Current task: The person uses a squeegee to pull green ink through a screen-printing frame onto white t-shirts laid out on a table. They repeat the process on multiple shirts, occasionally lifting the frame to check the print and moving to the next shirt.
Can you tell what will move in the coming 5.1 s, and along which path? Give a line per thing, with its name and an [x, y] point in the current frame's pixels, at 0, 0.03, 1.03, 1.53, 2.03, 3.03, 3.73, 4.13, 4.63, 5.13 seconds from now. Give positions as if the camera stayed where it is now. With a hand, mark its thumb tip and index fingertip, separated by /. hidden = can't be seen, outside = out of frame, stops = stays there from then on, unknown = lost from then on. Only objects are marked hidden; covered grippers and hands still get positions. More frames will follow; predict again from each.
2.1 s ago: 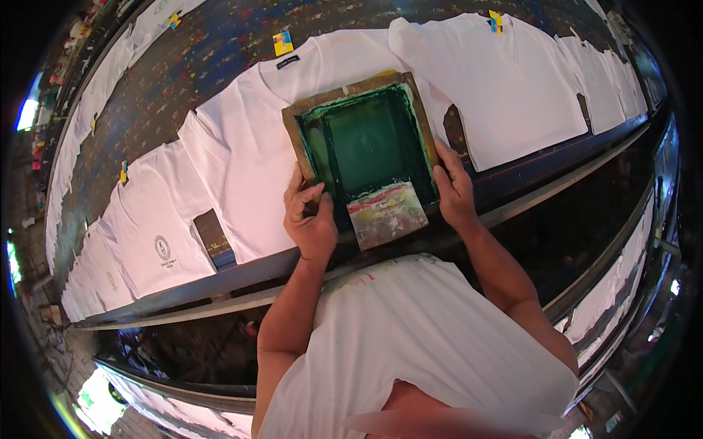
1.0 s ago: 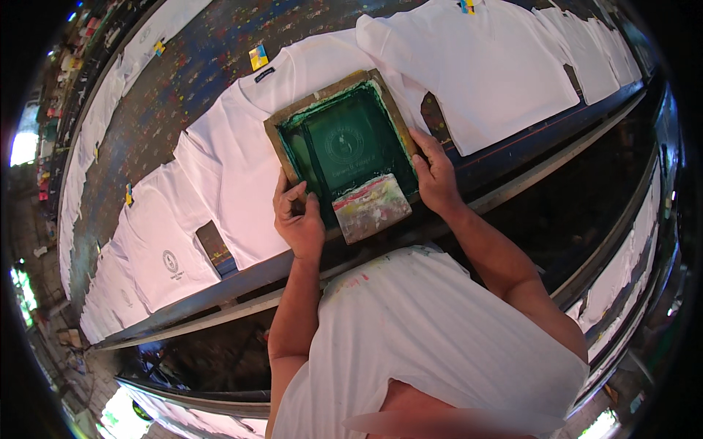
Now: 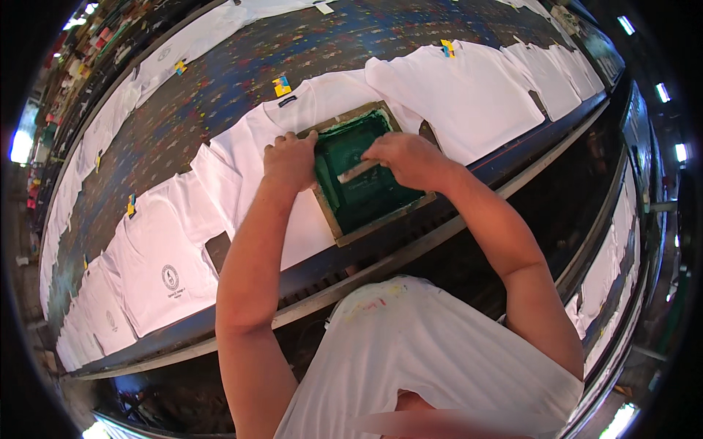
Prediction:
wooden screen-printing frame with green mesh: [366, 172] [366, 172] [356, 169] [353, 170] [354, 174] [354, 168] [374, 156] [471, 124] [502, 112] [494, 106]
paint-stained squeegee: [366, 167] [362, 161] [379, 205] [368, 185] [340, 132] [387, 208] [401, 215] [495, 173] [524, 149] [518, 142]
left hand: [309, 184]/[312, 135] [309, 184]/[312, 134] [300, 185]/[307, 133] [297, 186]/[303, 134] [296, 185]/[303, 134] [321, 205]/[307, 185] [338, 206]/[338, 194] [449, 165]/[446, 144] [490, 139]/[492, 128] [483, 134]/[484, 126]
right hand: [387, 164]/[369, 160] [384, 158]/[366, 153] [396, 197]/[374, 195] [386, 186]/[365, 184] [365, 130]/[342, 129] [404, 211]/[395, 190] [430, 168]/[422, 144] [510, 135]/[500, 122] [533, 124]/[526, 113] [526, 121]/[520, 106]

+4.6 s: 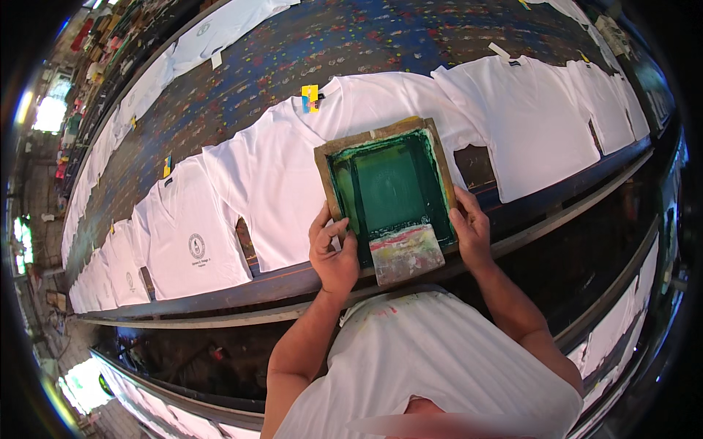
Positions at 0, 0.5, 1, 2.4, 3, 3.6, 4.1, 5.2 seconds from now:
wooden screen-printing frame with green mesh: [388, 192] [381, 182] [379, 179] [384, 178] [385, 182] [377, 182] [383, 186] [385, 186]
paint-stained squeegee: [406, 254] [401, 240] [399, 240] [392, 224] [374, 143] [394, 229] [370, 156] [382, 188]
left hand: [350, 234]/[347, 222] [345, 223]/[342, 215] [343, 221]/[340, 215] [327, 180]/[340, 129] [325, 181]/[340, 131] [317, 188]/[332, 135] [323, 187]/[337, 135] [322, 185]/[332, 132]
right hand: [451, 212]/[452, 188] [439, 205]/[445, 176] [449, 198]/[446, 175] [418, 232]/[402, 221] [400, 142]/[378, 134] [407, 239]/[392, 229] [400, 158]/[375, 152] [412, 188]/[384, 183]

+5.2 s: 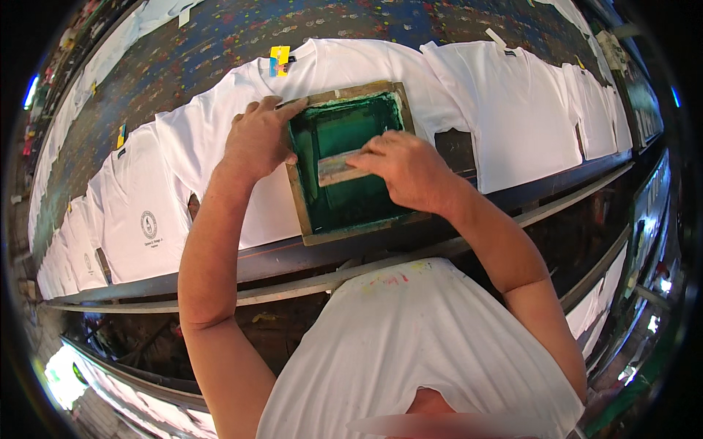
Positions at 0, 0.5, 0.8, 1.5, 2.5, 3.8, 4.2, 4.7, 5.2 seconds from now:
wooden screen-printing frame with green mesh: [354, 162] [351, 158] [348, 156] [427, 150] [542, 135] [535, 135] [545, 130] stops
paint-stained squeegee: [351, 166] [361, 221] [366, 221] [444, 226] [555, 180] [550, 178] [555, 172] [560, 161] [556, 120]
left hand: [284, 158]/[300, 99] [301, 185]/[292, 162] [299, 192]/[303, 171] [366, 197]/[367, 186] [520, 163]/[529, 152] [516, 158]/[521, 149] [522, 149]/[524, 131] [523, 148]/[520, 138] [522, 147]/[518, 142]
right hand: [385, 169]/[354, 160] [382, 237]/[363, 220] [412, 197]/[416, 166] [480, 171]/[474, 141] [568, 158]/[565, 142] [562, 155]/[561, 140] [565, 185]/[564, 171] [571, 162]/[564, 152] [564, 122]/[558, 112]

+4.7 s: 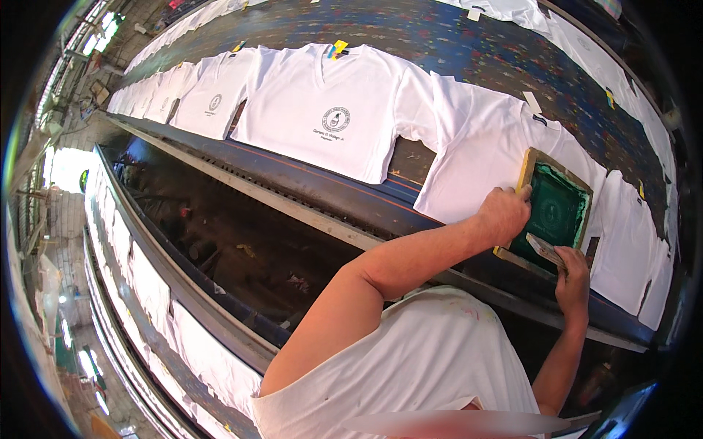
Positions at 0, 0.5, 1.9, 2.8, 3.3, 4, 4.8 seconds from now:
wooden screen-printing frame with green mesh: [549, 215] [546, 216] [548, 213] [543, 220] [544, 217] [575, 239] [601, 315]
paint-stained squeegee: [546, 251] [561, 203] [539, 249] [557, 205] [532, 263] [558, 295] [569, 357]
left hand: [513, 219]/[516, 209] [510, 216]/[511, 211] [498, 220]/[507, 205] [495, 207]/[507, 195] [498, 215]/[513, 191] [540, 252]/[551, 239] [584, 320]/[592, 316]
right hand: [563, 267]/[559, 248] [576, 218]/[572, 201] [553, 268]/[546, 250] [564, 220]/[554, 201] [534, 283]/[534, 263] [594, 279]/[593, 264] [606, 361]/[604, 341]

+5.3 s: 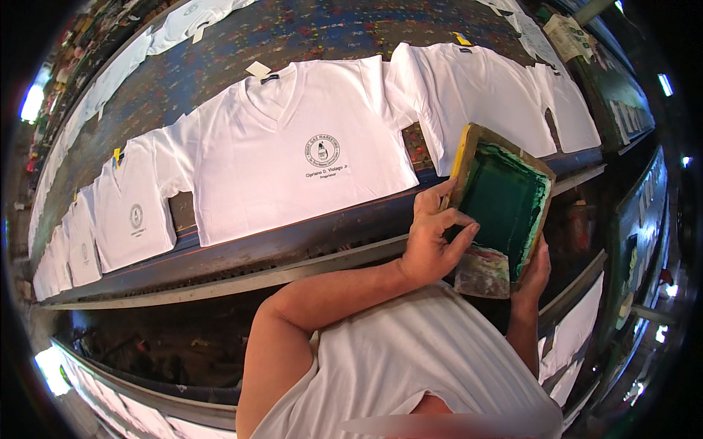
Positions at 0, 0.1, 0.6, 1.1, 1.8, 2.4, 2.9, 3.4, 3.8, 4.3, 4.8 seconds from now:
wooden screen-printing frame with green mesh: [498, 204] [506, 198] [554, 165] [565, 158] [512, 125] [511, 123] [511, 121] [521, 122] [510, 126] stops
paint-stained squeegee: [483, 272] [492, 263] [557, 210] [570, 197] [533, 166] [531, 162] [529, 162] [543, 155] [532, 150] [519, 114] [522, 129]
left hand: [472, 229]/[469, 224] [479, 219]/[480, 213] [544, 177]/[547, 172] [546, 171]/[556, 161] [487, 158]/[493, 146] [484, 153]/[489, 144] [481, 151]/[486, 145] [478, 129]/[483, 103] [471, 121]/[478, 82] [466, 121]/[476, 83] [464, 122]/[477, 84]
right hand: [549, 243]/[534, 222] [554, 235]/[538, 215] [584, 193]/[570, 181] [587, 185]/[577, 175] [539, 151]/[536, 137] [539, 148]/[534, 135] [537, 147]/[534, 133] [543, 164]/[542, 147] [536, 157]/[527, 147] [526, 115]/[517, 106] [525, 138]/[515, 129]

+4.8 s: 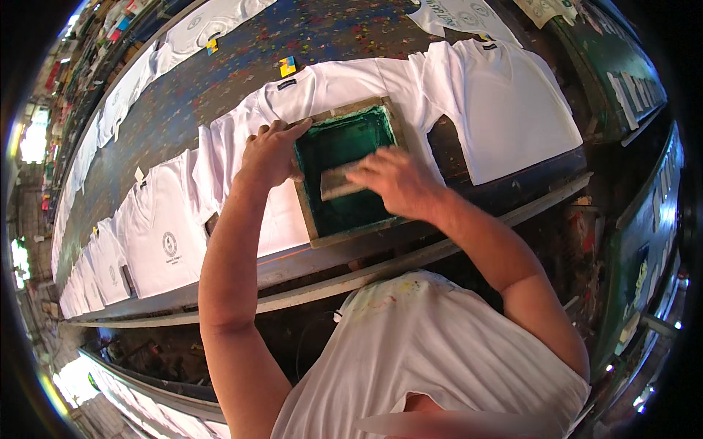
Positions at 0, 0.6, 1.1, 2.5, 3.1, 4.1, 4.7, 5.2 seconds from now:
wooden screen-printing frame with green mesh: [353, 171] [357, 173] [356, 170] [348, 166] [361, 164] [366, 162] [505, 142] [528, 132]
paint-stained squeegee: [350, 180] [340, 131] [363, 218] [361, 219] [363, 219] [379, 233] [533, 204] [551, 194]
left hand: [294, 178]/[310, 121] [297, 178]/[310, 119] [295, 179]/[309, 121] [286, 174]/[283, 123] [292, 196]/[284, 178] [306, 209]/[302, 199] [489, 177]/[470, 160] [531, 177]/[498, 144]
right hand: [378, 182]/[353, 175] [367, 127]/[347, 121] [387, 219]/[366, 213] [379, 247]/[363, 228] [424, 226]/[419, 210] [415, 163]/[410, 141] [551, 148]/[538, 131] [571, 149]/[561, 134]

